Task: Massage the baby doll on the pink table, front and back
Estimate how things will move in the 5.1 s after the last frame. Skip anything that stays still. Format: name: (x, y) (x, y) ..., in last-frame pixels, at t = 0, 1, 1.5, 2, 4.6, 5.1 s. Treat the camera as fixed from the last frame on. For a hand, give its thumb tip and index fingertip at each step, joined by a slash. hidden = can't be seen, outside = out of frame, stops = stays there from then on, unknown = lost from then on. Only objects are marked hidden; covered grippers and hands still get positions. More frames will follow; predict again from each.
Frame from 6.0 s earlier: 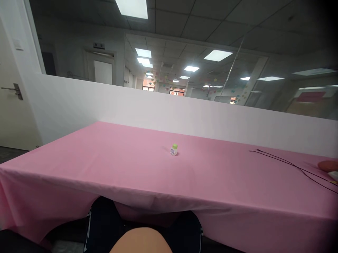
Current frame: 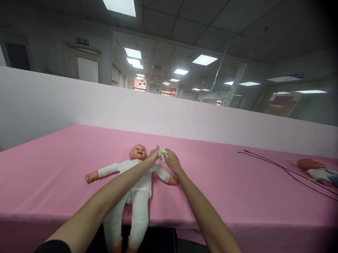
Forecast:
right hand: (166, 154)/(165, 150) (136, 202)/(142, 176) (111, 243)/(127, 202) outside/(119, 215) unknown

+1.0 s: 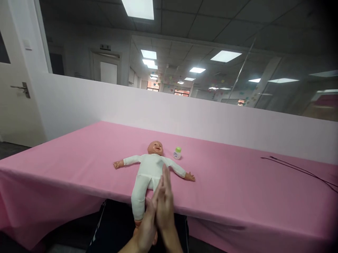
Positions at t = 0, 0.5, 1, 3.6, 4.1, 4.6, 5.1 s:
baby doll in white bodysuit: (151, 173) (151, 173) (151, 173) (152, 181) (153, 179) (154, 177) (152, 175)
right hand: (161, 185)/(164, 166) (143, 211)/(153, 185) (140, 219)/(148, 192) unknown

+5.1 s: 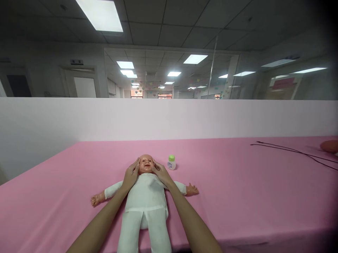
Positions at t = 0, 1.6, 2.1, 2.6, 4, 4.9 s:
baby doll in white bodysuit: (146, 199) (146, 203) (145, 206) stops
left hand: (141, 164)/(142, 160) (117, 188)/(117, 182) (107, 188)/(105, 180) (136, 190)/(137, 184) (114, 174)/(112, 180) (111, 175)/(108, 181)
right hand: (151, 165)/(150, 158) (169, 182)/(171, 188) (181, 191)/(189, 188) (160, 186)/(158, 181) (182, 174)/(182, 178) (182, 175)/(184, 176)

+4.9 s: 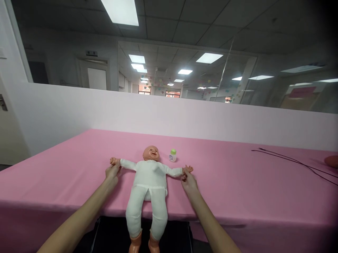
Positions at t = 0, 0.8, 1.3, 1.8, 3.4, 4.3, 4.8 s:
left hand: (123, 158)/(120, 163) (122, 159)/(121, 161) (144, 176)/(146, 174) (119, 162)/(116, 163) (162, 149)/(179, 152) (140, 169)/(136, 162) (150, 171)/(149, 163)
right hand: (182, 166)/(183, 167) (179, 166)/(180, 167) (160, 182)/(156, 178) unknown

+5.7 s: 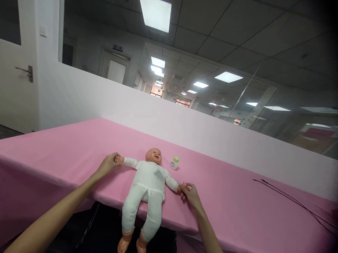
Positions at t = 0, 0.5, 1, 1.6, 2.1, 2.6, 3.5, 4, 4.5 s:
left hand: (124, 162)/(120, 161) (132, 180)/(135, 182) (147, 150)/(144, 155) (129, 180)/(134, 177) (148, 151)/(145, 151) (133, 165)/(136, 161) (146, 150)/(143, 153) (131, 179)/(135, 177) (149, 151)/(144, 154)
right hand: (181, 182)/(183, 185) (169, 200)/(167, 196) (169, 158)/(167, 163) (174, 201)/(168, 196) (165, 153)/(167, 158) (170, 173)/(167, 169) (168, 159)/(167, 160) (171, 190)/(165, 186) (166, 158)/(165, 163)

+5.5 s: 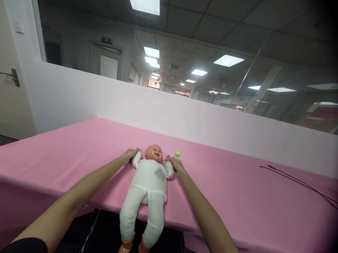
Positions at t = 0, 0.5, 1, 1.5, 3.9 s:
left hand: (145, 148)/(139, 154) (122, 183)/(129, 179) (143, 149)/(138, 153) (124, 172)/(127, 167) (155, 166)/(167, 158)
right hand: (166, 155)/(166, 160) (175, 199)/(168, 193) (167, 155)/(166, 159) (174, 188)/(171, 179) (151, 181)/(161, 156)

